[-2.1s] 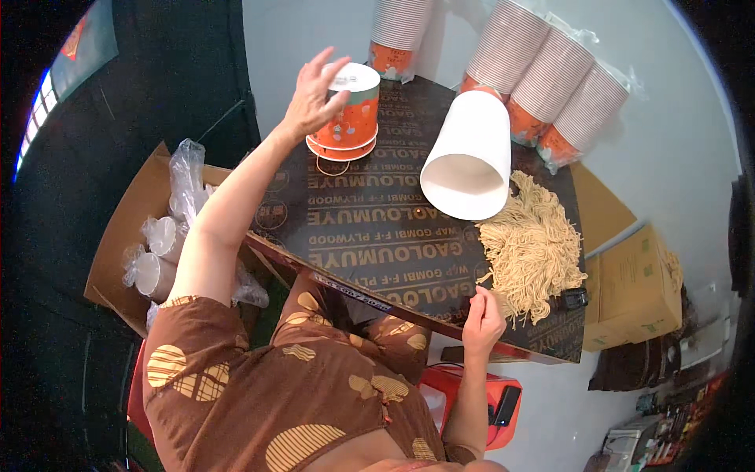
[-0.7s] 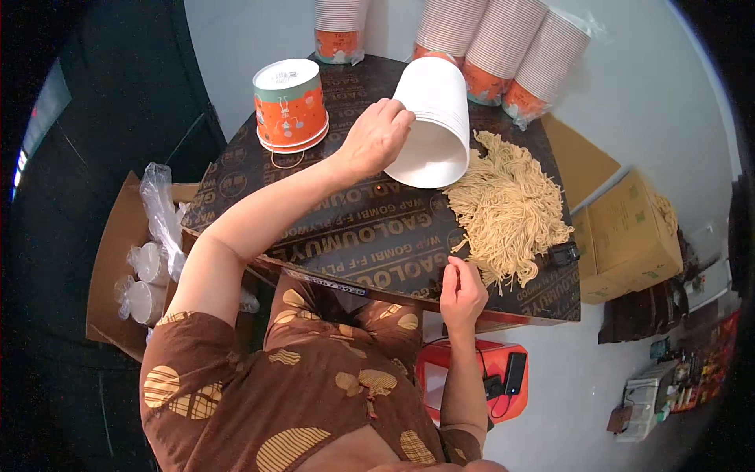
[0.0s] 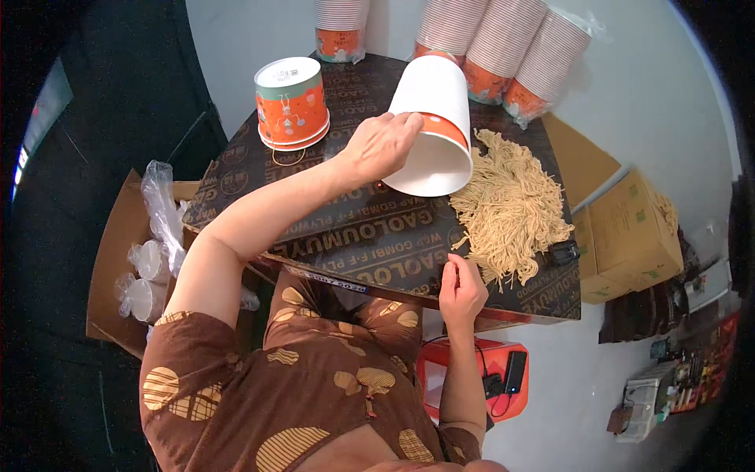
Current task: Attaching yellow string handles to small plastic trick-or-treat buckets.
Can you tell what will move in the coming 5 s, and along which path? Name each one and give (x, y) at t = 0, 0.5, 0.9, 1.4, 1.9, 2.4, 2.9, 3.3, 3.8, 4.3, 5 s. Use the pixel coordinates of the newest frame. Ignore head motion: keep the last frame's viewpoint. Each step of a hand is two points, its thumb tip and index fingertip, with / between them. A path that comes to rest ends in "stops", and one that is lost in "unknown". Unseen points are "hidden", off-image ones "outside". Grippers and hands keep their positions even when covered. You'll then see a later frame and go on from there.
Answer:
orange trick-or-treat bucket: (427, 151) (448, 166) (442, 188) (445, 199) (435, 198) (438, 213) (428, 218) (415, 228) (408, 228) (401, 224) (402, 238)
left hand: (405, 136)/(409, 126) (390, 131)/(386, 128) (381, 148)/(371, 146) (373, 152)/(368, 159) (378, 173)/(361, 171) (376, 185)/(367, 171) (371, 178)/(355, 181) (392, 173)/(374, 178) (373, 275)/(393, 167) (374, 249)/(388, 164) (371, 272)/(395, 183)
right hand: (450, 263)/(453, 256) (451, 262)/(453, 257) (454, 264)/(454, 261) (454, 267)/(455, 263) (456, 267)/(455, 261) (455, 270)/(456, 263) (479, 274)/(489, 258) (425, 290)/(432, 279) (423, 282)/(422, 272) (432, 283)/(426, 267) (455, 286)/(436, 269)

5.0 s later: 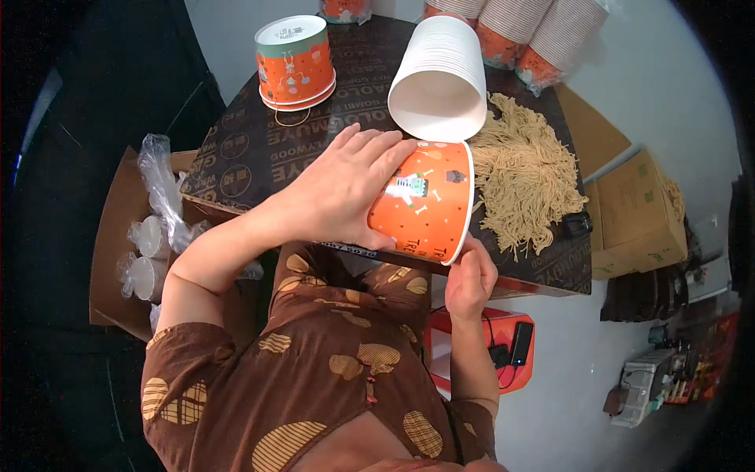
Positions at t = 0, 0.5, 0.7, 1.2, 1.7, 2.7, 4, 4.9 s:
orange trick-or-treat bucket: (415, 201) (409, 200) (408, 199) (400, 198) (391, 179) (541, 225) (421, 200) (396, 196)
left hand: (384, 236)/(412, 140) (377, 251)/(406, 161) (376, 253)/(407, 166) (384, 247)/(400, 201) (399, 247)/(401, 232) (352, 133)/(349, 133) (399, 172)/(392, 112) (378, 255)/(414, 184)
right hand: (472, 253)/(452, 234) (458, 246)/(446, 232) (454, 244)/(445, 231) (452, 229)/(443, 222) (418, 242)/(411, 230) (569, 292)/(563, 284) (478, 254)/(478, 251) (473, 230)/(455, 216)

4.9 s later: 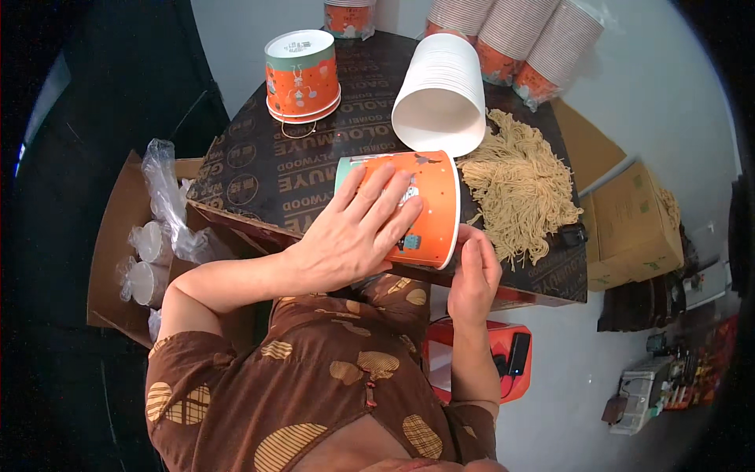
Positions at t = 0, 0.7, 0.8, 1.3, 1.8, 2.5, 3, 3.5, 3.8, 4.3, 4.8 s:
orange trick-or-treat bucket: (399, 208) (402, 219) (406, 209) (425, 191) (420, 185) (424, 180) (429, 180) (417, 185) (429, 187) (401, 176) (401, 176)
left hand: (380, 265)/(416, 196) (380, 273)/(410, 243) (380, 277)/(405, 249) (388, 283)/(410, 247) (402, 235)/(406, 222) (391, 230)/(390, 224) (319, 138)/(315, 139) (313, 128)/(315, 120) (311, 141)/(317, 116) (295, 148)/(301, 116) (292, 171)/(301, 151)
right hand: (471, 240)/(454, 227) (472, 239)/(448, 234) (470, 239)/(448, 235) (445, 239)/(439, 238) (421, 238)/(423, 235) (399, 241)/(407, 237) (447, 239)/(448, 235) (446, 248)/(458, 227) (461, 249)/(468, 237) (477, 252)/(484, 242) (523, 267)/(529, 268)

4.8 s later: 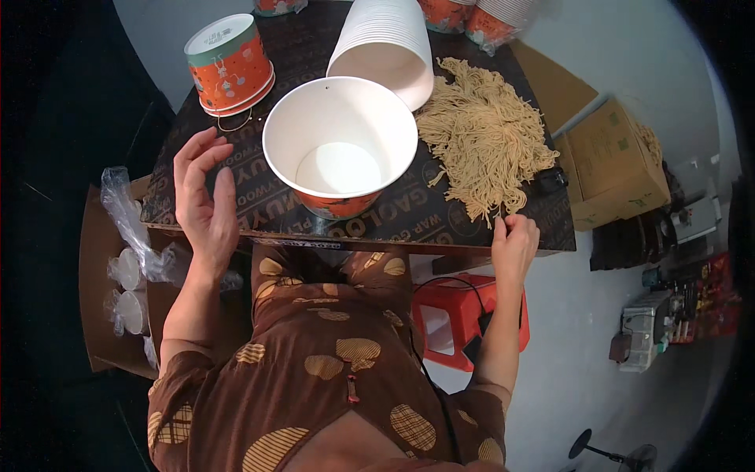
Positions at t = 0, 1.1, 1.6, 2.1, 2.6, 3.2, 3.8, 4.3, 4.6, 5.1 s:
orange trick-or-treat bucket: (340, 149) (340, 149) (340, 149) (340, 149) (340, 147) (341, 146) (351, 143) (320, 155) stops
yellow string: (501, 212) (419, 244) (422, 240) (412, 250) (404, 241) (404, 236) (408, 237) (416, 239) (416, 239) (400, 236)
left hand: (223, 172)/(227, 148) (296, 237)/(307, 227) (358, 262)/(343, 264) (308, 222)/(306, 218) (304, 194)/(304, 176) (308, 198)/(307, 179) (309, 234)/(317, 213) (338, 223)/(347, 201) (342, 206)/(344, 195) (343, 208)/(340, 203)
right hand: (501, 221)/(508, 221) (354, 286)/(347, 275) (364, 267)/(367, 230) (364, 259)/(367, 261) (378, 225)/(382, 237) (377, 214)/(382, 224) (375, 203)/(368, 224) (363, 209)/(360, 227) (363, 207)/(357, 226) (361, 231)/(369, 235)

